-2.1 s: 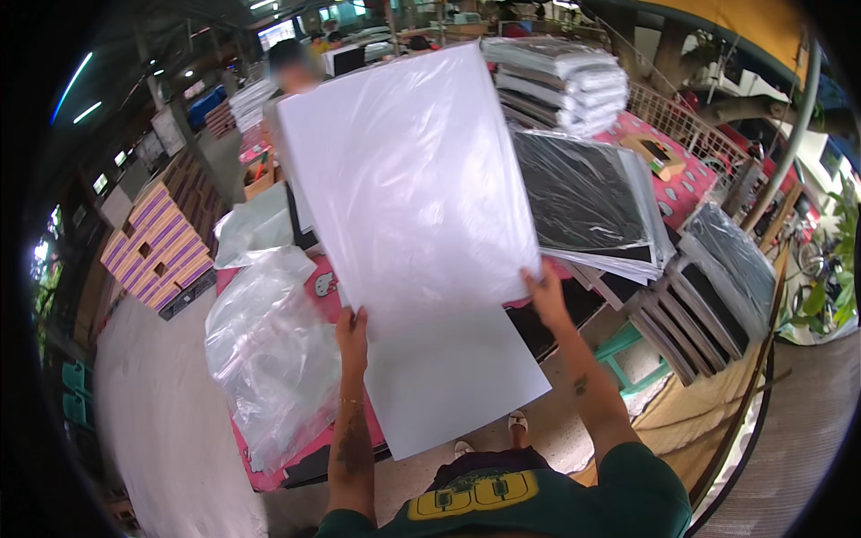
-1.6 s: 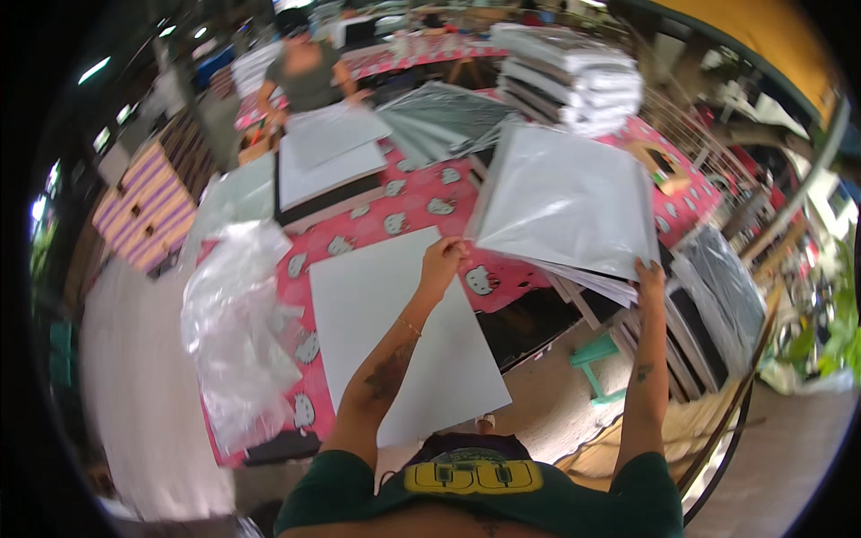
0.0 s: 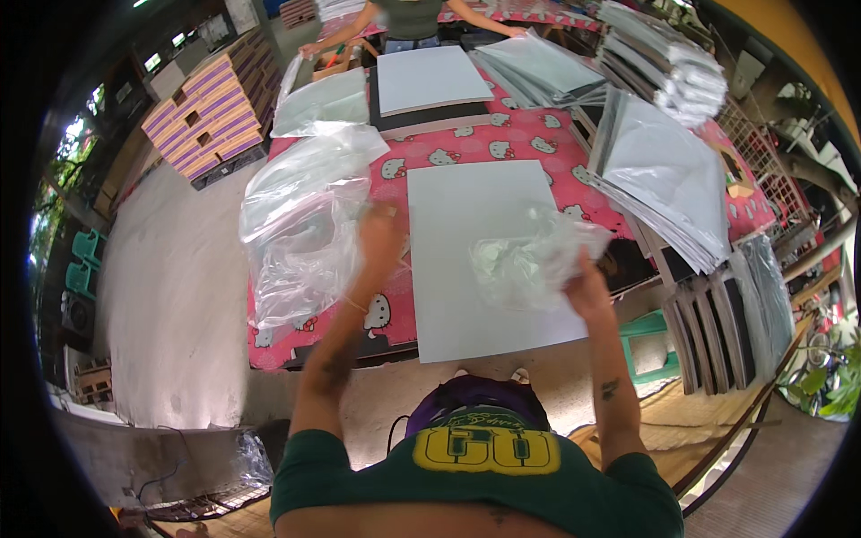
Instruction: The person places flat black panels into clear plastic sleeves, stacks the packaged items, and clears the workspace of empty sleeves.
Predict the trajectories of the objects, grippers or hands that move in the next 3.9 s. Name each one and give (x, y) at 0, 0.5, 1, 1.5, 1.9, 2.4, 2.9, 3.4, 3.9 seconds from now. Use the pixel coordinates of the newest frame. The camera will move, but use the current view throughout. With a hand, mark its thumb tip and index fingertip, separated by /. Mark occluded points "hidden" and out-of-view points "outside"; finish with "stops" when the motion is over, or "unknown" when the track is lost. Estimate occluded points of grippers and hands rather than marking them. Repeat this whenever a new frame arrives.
clear plastic sleeve: (538, 258) (595, 251) (557, 253) (532, 266) (563, 269) (554, 292) (518, 301) (529, 342) (557, 336)
left hand: (409, 220)/(401, 208) (227, 208)/(222, 202) (514, 243)/(516, 249) (507, 250)/(490, 237) (527, 262)/(523, 241) (532, 291)/(526, 298) (469, 272)/(462, 279) (478, 300)/(478, 283) (465, 340)/(465, 344)
right hand: (586, 249)/(564, 248) (697, 270)/(687, 256) (607, 232)/(617, 208) (589, 235)/(579, 247) (572, 266)/(556, 263) (557, 295)/(550, 276) (573, 294)/(558, 274) (564, 341)/(561, 331) (648, 282)/(633, 271)

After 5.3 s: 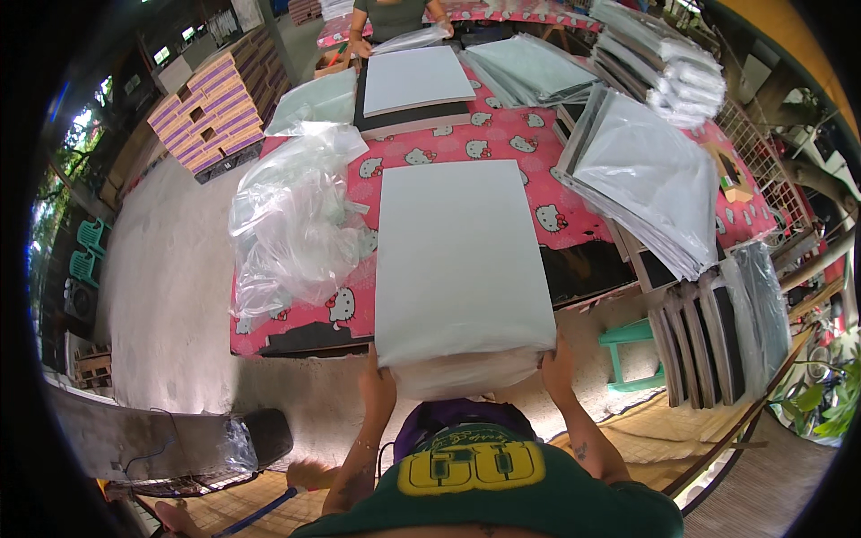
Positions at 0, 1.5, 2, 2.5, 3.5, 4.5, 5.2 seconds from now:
black and white flat panel: (460, 258) (468, 112) (654, 159) (638, 152) (641, 169) stops
clear plastic sleeve: (464, 373) (473, 106) (657, 154) (638, 147) (640, 165) stops
clear plastic sleeve: hidden hidden hidden hidden (335, 265) (454, 276) (492, 318)
left hand: (383, 365)/(376, 346) (393, 186)/(395, 183) (564, 147)/(566, 152) (567, 169)/(569, 174) (347, 234)/(342, 235) (407, 245)/(399, 246) (497, 317)/(517, 273)
right hand: (549, 350)/(556, 325) (553, 204)/(547, 200) (702, 221)/(707, 222) (655, 226)/(673, 203) (371, 247)/(368, 243) (519, 276)/(507, 259) (540, 313)/(541, 307)

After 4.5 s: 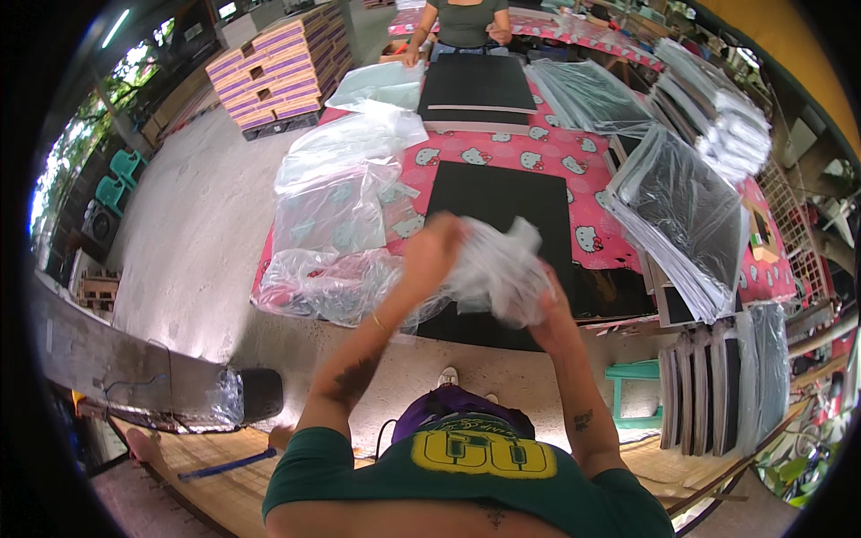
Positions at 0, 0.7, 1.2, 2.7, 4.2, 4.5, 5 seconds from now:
black and white flat panel: (498, 249) (498, 249) (498, 249) (498, 249) (652, 142) (698, 200) (676, 204)
clear plastic sleeve: (495, 269) (523, 316) (517, 292) (479, 357) (653, 141) (699, 198) (676, 201)
clear plastic sleeve: (336, 282) (336, 282) (336, 282) (336, 282) (336, 282) (336, 282) (455, 267)
left hand: (457, 230)/(448, 230) (528, 315)/(555, 277) (446, 322)/(440, 298) (395, 342)/(393, 320) (553, 145)/(555, 154) (623, 175)/(625, 182) (448, 253)/(446, 232)
right hand: (556, 281)/(547, 264) (567, 320)/(569, 315) (661, 304)/(645, 297) (563, 363)/(569, 349) (697, 221)/(697, 223) (731, 259)/(736, 263) (509, 270)/(529, 258)

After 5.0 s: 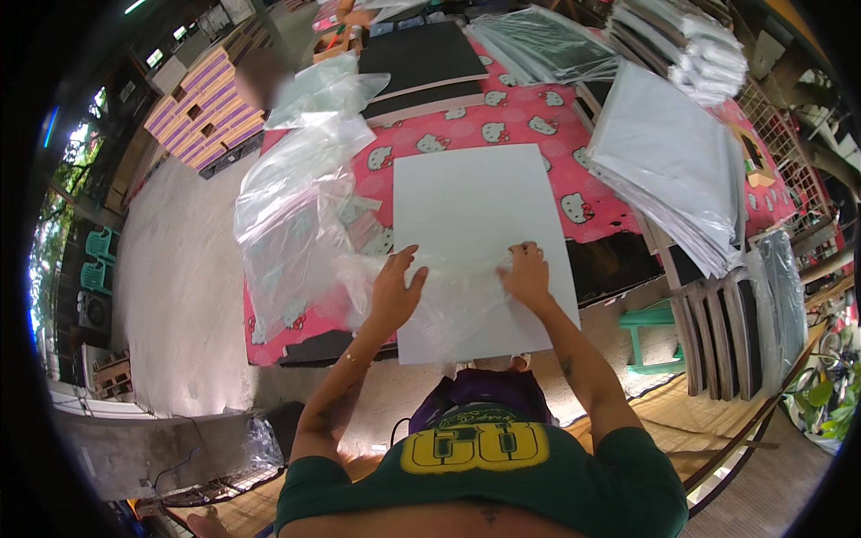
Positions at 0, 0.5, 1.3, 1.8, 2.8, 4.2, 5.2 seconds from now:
clear plastic sleeve: (437, 289) (412, 295) (503, 297) (531, 296) (504, 380) (462, 348) (560, 360)
left hand: (427, 270)/(419, 247) (488, 278)/(478, 266) (400, 267)/(393, 247) (459, 261)/(464, 249) (465, 319)/(477, 278) (344, 334)/(326, 295) (416, 401)/(424, 386)
right hand: (498, 265)/(517, 246) (500, 282)/(491, 272) (590, 267)/(586, 268) (487, 279)/(480, 268) (531, 356)/(517, 332) (572, 388)/(564, 378) (648, 342)/(617, 317)

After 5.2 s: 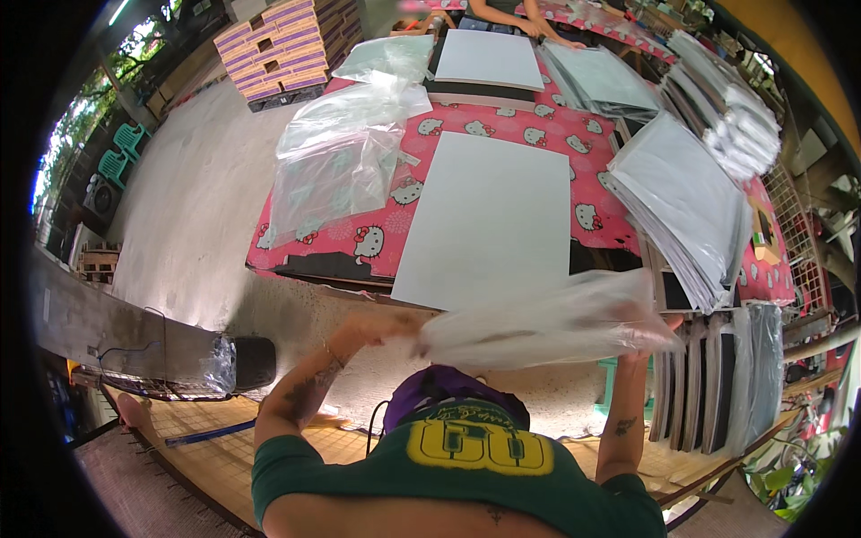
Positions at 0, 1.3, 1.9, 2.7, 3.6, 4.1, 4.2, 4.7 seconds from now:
black and white flat panel: (488, 222) (503, 103) (536, 112) (679, 186) stops
clear plastic sleeve: (545, 323) (522, 97) (538, 102) (679, 182) stops
clear plastic sleeve: hidden hidden hidden hidden (536, 249) (503, 244) (515, 274) (519, 300)
left hand: (399, 324)/(412, 313) (355, 64)/(364, 40) (443, 163)/(439, 162) (408, 177)/(400, 166) (225, 156)/(233, 153) (486, 259)/(482, 262) (470, 240)/(467, 245) (524, 240)/(534, 228)
right hand: (629, 330)/(606, 300) (689, 179)/(679, 160) (588, 219)/(598, 214) (738, 286)/(736, 286) (645, 271)/(629, 259) (542, 284)/(538, 272) (580, 299)/(571, 283) (576, 294)/(574, 235)

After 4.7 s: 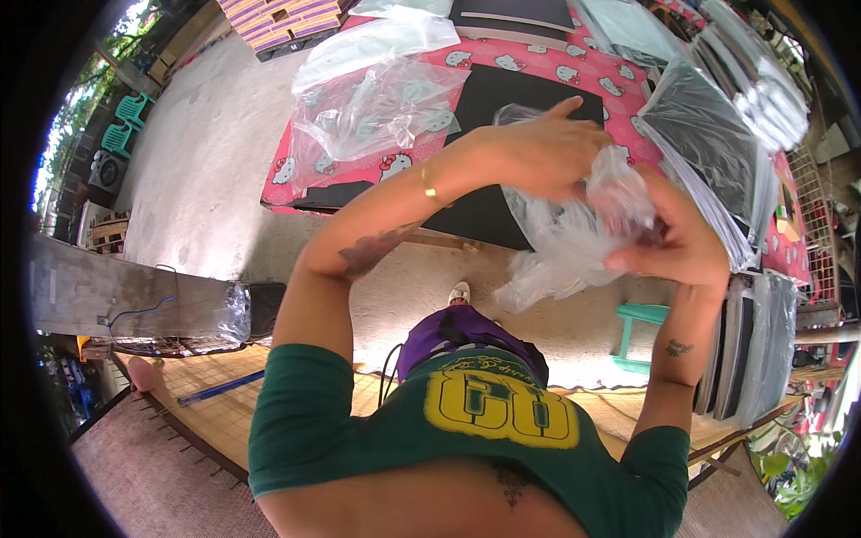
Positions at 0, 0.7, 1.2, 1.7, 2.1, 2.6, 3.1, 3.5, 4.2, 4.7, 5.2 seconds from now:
black and white flat panel: (511, 148) (511, 148) (511, 148) (511, 148) (511, 148) (526, 181) (557, 34) (570, 72) (623, 109) (700, 149) (723, 168)
clear plastic sleeve: (572, 222) (608, 250) (583, 276) (529, 290) (509, 267) (520, 198) (565, 2) (568, 57) (626, 91) (703, 138) (729, 157)
clear plastic sleeve: (370, 114) (370, 114) (370, 114) (370, 114) (370, 114) (370, 114) (370, 114) (341, 194) (408, 85) stops
left hand: (578, 160)/(587, 150) (486, 229)/(487, 230) (470, 290)/(476, 279) (421, 256)/(424, 265) (423, 244)/(418, 222) (364, 110)/(382, 97) (467, 60)/(471, 60) (322, 160)/(315, 159) (508, 99)/(512, 105) (593, 102)/(588, 105) (644, 118)/(637, 119)
right hand: (634, 218)/(630, 159) (719, 272)/(702, 251) (699, 264)/(684, 252) (645, 294)/(626, 287) (586, 295)/(603, 268) (703, 247)/(684, 216) (641, 124)/(636, 121) (611, 125)/(614, 120) (653, 173)/(656, 166) (734, 212)/(737, 207) (747, 241)/(757, 244)

